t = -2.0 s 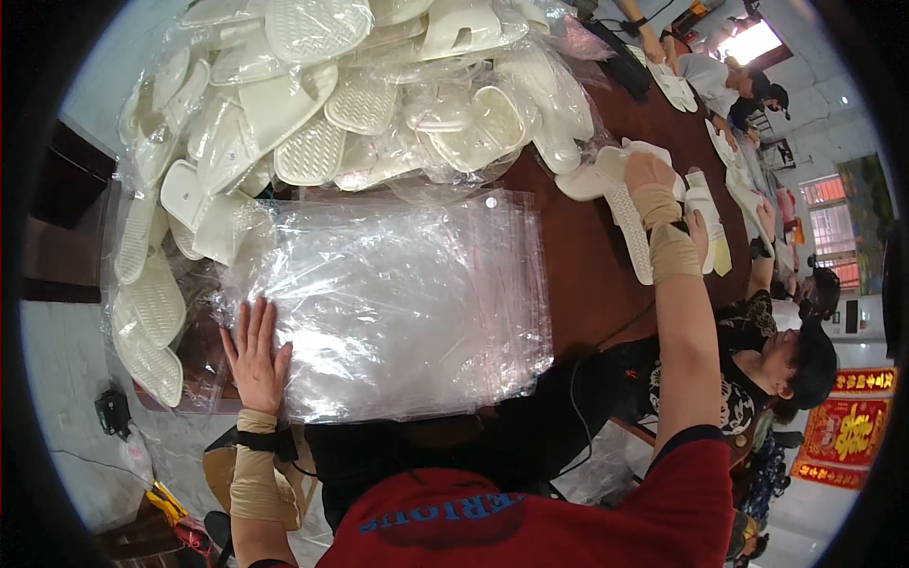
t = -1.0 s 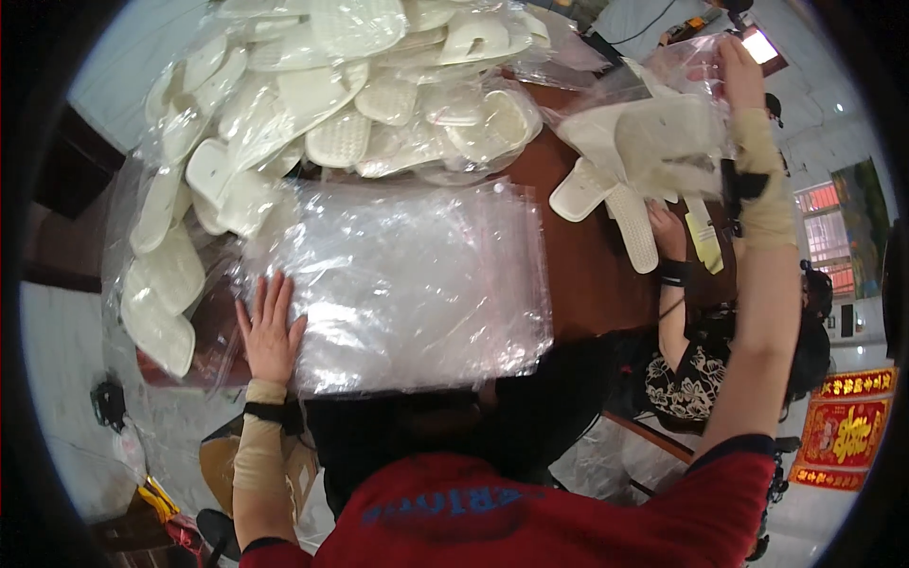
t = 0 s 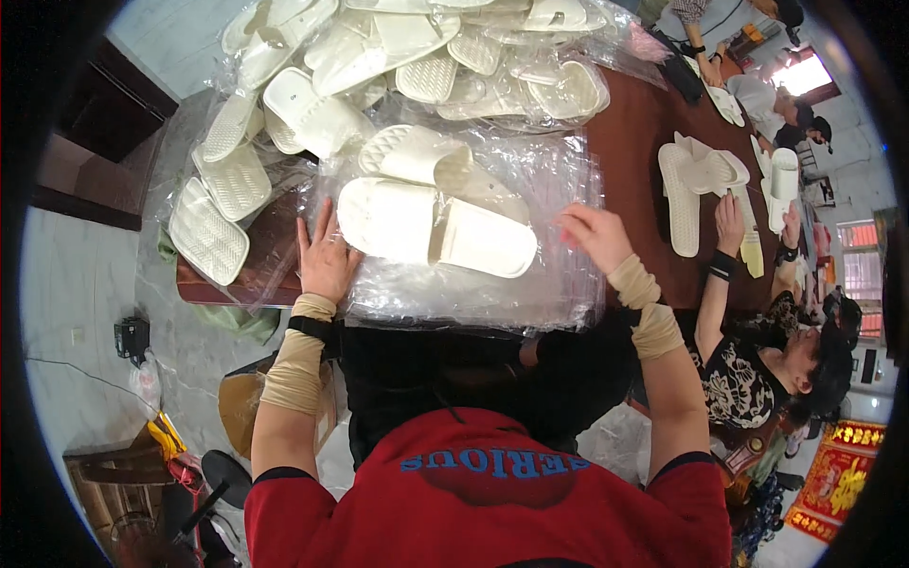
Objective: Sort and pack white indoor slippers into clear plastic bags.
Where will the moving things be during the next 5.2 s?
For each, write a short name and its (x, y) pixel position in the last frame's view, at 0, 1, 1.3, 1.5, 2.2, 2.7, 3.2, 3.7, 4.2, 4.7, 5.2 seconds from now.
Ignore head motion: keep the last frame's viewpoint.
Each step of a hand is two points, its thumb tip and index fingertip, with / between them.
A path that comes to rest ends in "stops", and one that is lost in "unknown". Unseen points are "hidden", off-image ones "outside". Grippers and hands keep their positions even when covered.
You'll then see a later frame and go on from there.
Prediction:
white slipper: (433, 227) (427, 244) (429, 267) (428, 267) (473, 258) (580, 243) (683, 169) (670, 180) stops
white slipper: (433, 163) (422, 163) (416, 195) (424, 195) (489, 191) (600, 196) (637, 134) stops
clear plastic bag: (447, 206) (434, 215) (431, 227) (442, 230) (457, 228) (461, 230) (463, 223) stops
white slipper: (234, 177) (234, 177) (234, 177) (234, 177) (234, 177) (234, 177) (234, 177) (234, 177) (218, 202) (285, 218) (386, 174)
white slipper: (207, 234) (207, 234) (207, 234) (207, 234) (207, 234) (207, 234) (207, 234) (207, 234) (198, 259) (255, 230) (352, 225)
clear plastic bag: (239, 220) (239, 220) (239, 220) (239, 220) (239, 220) (239, 220) (239, 220) (239, 220) (208, 233) (215, 199) (412, 189)
left hand: (359, 246)/(351, 218) (363, 248)/(356, 213) (358, 253)/(349, 217) (320, 231)/(322, 206) (381, 228)/(374, 192) (377, 228)/(371, 193) (357, 228)/(349, 194) (337, 211)/(321, 182) (144, 211)/(144, 207) (65, 164)/(94, 140) (463, 54)/(462, 34)
right hand: (569, 216)/(562, 213) (445, 221)/(440, 196) (449, 234)/(436, 222) (456, 239)/(439, 219) (504, 241)/(498, 221) (615, 239)/(618, 226) (617, 181)/(629, 163) (498, 276)/(488, 232) (501, 274)/(488, 231) (498, 269)/(489, 227) (489, 268)/(481, 227)

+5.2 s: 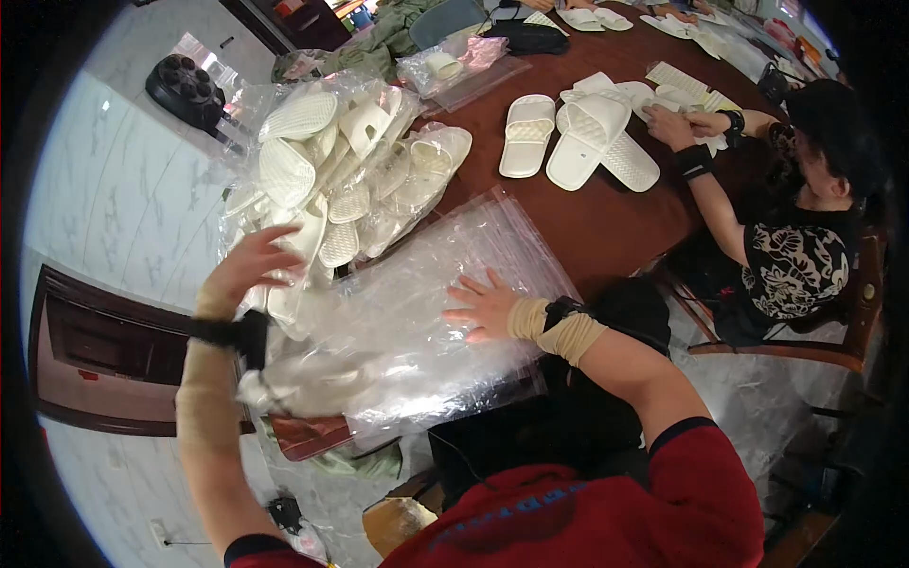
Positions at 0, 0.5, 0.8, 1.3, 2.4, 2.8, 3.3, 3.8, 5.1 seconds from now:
white slipper: (334, 334) (397, 271) (397, 271) (408, 283) (419, 305) (405, 297) (401, 296) (441, 269) (481, 276)
white slipper: (305, 381) (389, 333) (389, 333) (403, 352) (411, 370) (415, 356) (415, 346) (440, 323) (468, 329)
clear plastic bag: (334, 341) (396, 305) (389, 315) (395, 331) (401, 323) (405, 330) (400, 346) stops
left hand: (295, 255)/(300, 231) (274, 328)/(263, 319) (306, 347)/(310, 347) (320, 377)/(334, 382) (340, 398)/(345, 398) (330, 386)/(341, 386) (317, 374)/(334, 369) (347, 367)/(343, 361) (354, 371)/(338, 370)
right hand: (473, 339)/(446, 314) (472, 336)/(456, 313) (476, 338)/(457, 314) (472, 332)/(454, 310) (464, 266)/(453, 243) (441, 277)/(434, 266) (445, 292)/(436, 288) (483, 282)/(474, 268) (524, 292)/(517, 275)

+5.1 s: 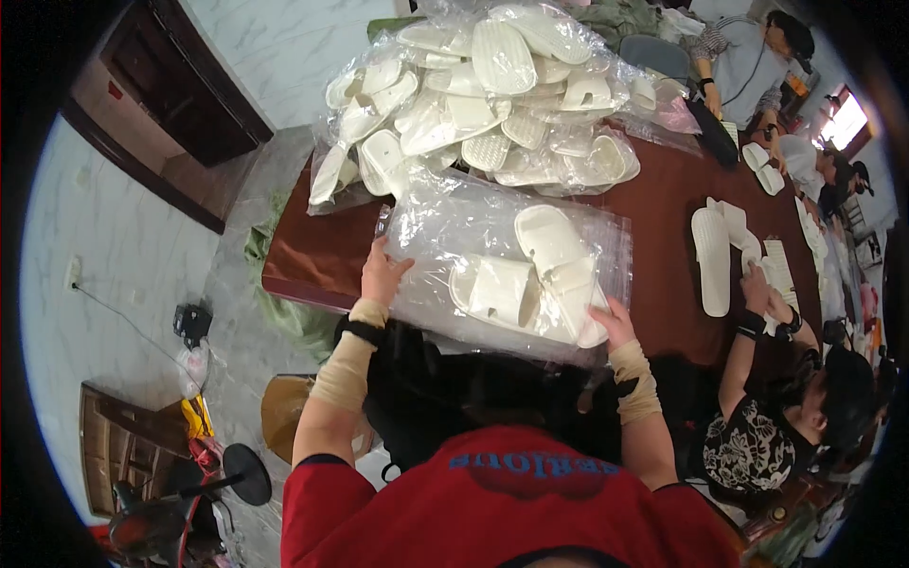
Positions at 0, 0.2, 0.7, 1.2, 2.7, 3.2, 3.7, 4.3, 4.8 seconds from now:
white slipper: (561, 270) (567, 268) (704, 185) (580, 246) (703, 246) stops
white slipper: (514, 298) (516, 294) (613, 222) (520, 267) (668, 251) stops
white slipper: hidden hidden hidden hidden hidden hidden hidden (515, 65) (560, 176)
white slipper: hidden hidden hidden hidden hidden hidden hidden (469, 84) (478, 175)
clear plastic bag: hidden hidden hidden hidden hidden hidden hidden (516, 72) (551, 167)
left hand: (408, 258)/(393, 245) (429, 253)/(425, 221) unknown
right hand: (591, 311)/(591, 293) (598, 312)/(597, 297) (688, 293)/(708, 273) (568, 299)/(583, 287) (804, 470)/(787, 481) unknown

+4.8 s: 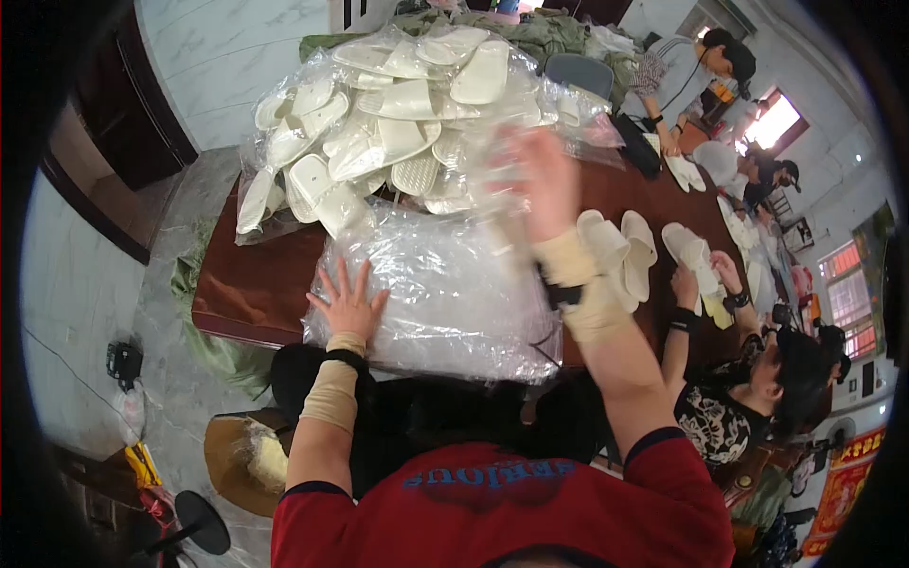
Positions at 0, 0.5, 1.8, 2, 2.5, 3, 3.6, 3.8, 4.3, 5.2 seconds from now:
white slipper: (497, 199) (419, 233) (440, 262) (440, 262) (452, 274) (453, 271) (457, 294) (458, 271) (437, 269) (617, 279)
white slipper: (409, 198) (418, 294) (422, 320) (422, 320) (422, 320) (422, 320) (419, 329) (416, 310) (401, 312) (585, 316)
clear plastic bag: (490, 192) (413, 270) (435, 288) (441, 287) (448, 288) (441, 289) (437, 288) (440, 287) (435, 294) (446, 299)
right hand: (514, 143)/(505, 144) (499, 215)/(502, 211) (527, 279)/(509, 268) (508, 303)/(492, 294) (529, 294)/(519, 282) (491, 294)/(493, 266) (480, 323)/(478, 305) (485, 301)/(482, 295) (462, 295)/(457, 292) (628, 322)/(624, 317)

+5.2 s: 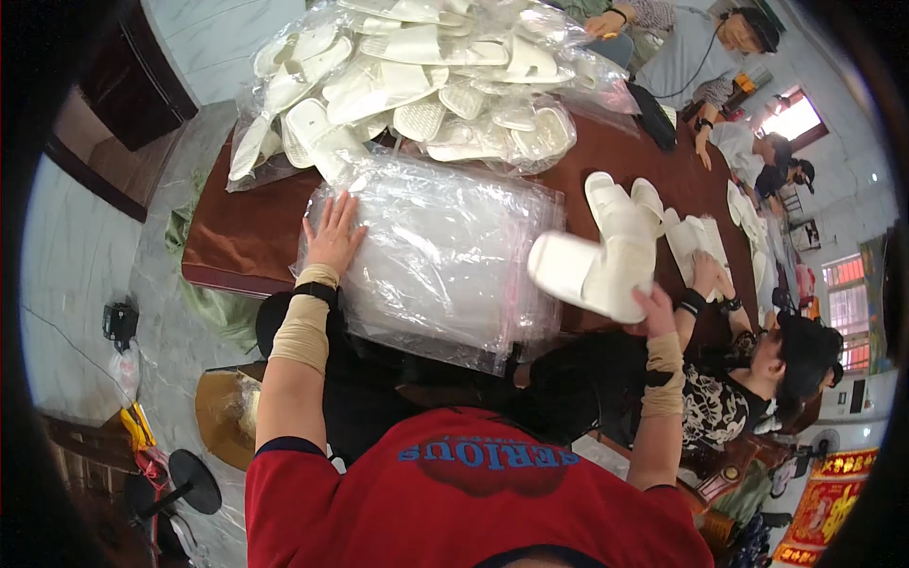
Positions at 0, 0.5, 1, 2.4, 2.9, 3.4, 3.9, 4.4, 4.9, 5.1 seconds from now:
white slipper: (621, 241) (504, 235) (675, 201) hidden hidden (658, 196) stops
white slipper: (585, 275) (469, 269) (637, 209) hidden hidden (634, 191) stops
white slipper: hidden hidden hidden (623, 138) (416, 102) (445, 283) stops
white slipper: hidden hidden hidden (567, 125) (341, 91) (423, 231) stops
clear plastic bag: hidden hidden hidden (609, 116) (435, 81) (436, 256) (435, 256) (436, 258) (444, 259) (433, 260)
right hand: (629, 286)/(626, 282) (524, 272)/(520, 272) (653, 201)/(666, 192) (651, 45)/(651, 45) (609, 78)/(598, 77) (561, 278)/(549, 272) (507, 254)/(502, 241) (531, 290)/(534, 253) (555, 276)/(559, 252) (528, 289)/(516, 275)

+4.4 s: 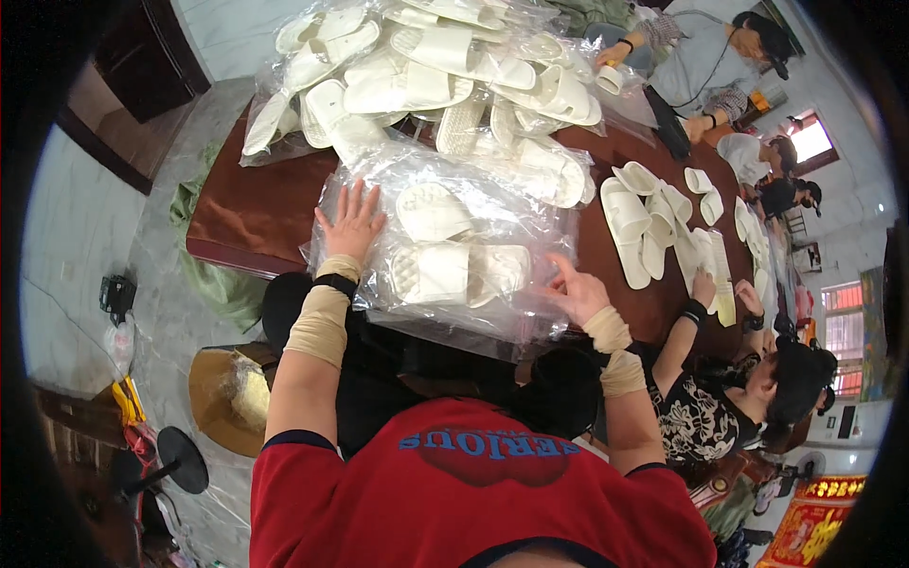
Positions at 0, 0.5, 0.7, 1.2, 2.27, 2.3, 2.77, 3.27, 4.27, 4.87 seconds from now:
white slipper: (459, 274) (459, 274) (457, 275) (447, 263) (455, 243) (455, 242) (488, 270) (607, 237) (477, 233) (501, 232)
white slipper: (440, 220) (440, 220) (440, 220) (435, 215) (444, 198) (444, 198) (468, 242) (588, 246) (439, 229) (454, 231)
clear plastic bag: (452, 248) (459, 250) (449, 250) (441, 249) (440, 248) (440, 247) (436, 245) (445, 244) (430, 251) (430, 251)
right hand: (545, 290)/(550, 253) (569, 278)/(576, 254) (541, 288)/(531, 274) (488, 284)/(489, 265) (496, 257)/(499, 237) (494, 257)/(498, 238) (531, 282)/(527, 256) (643, 301)/(648, 266) (507, 266)/(509, 245) (528, 264)/(532, 243)

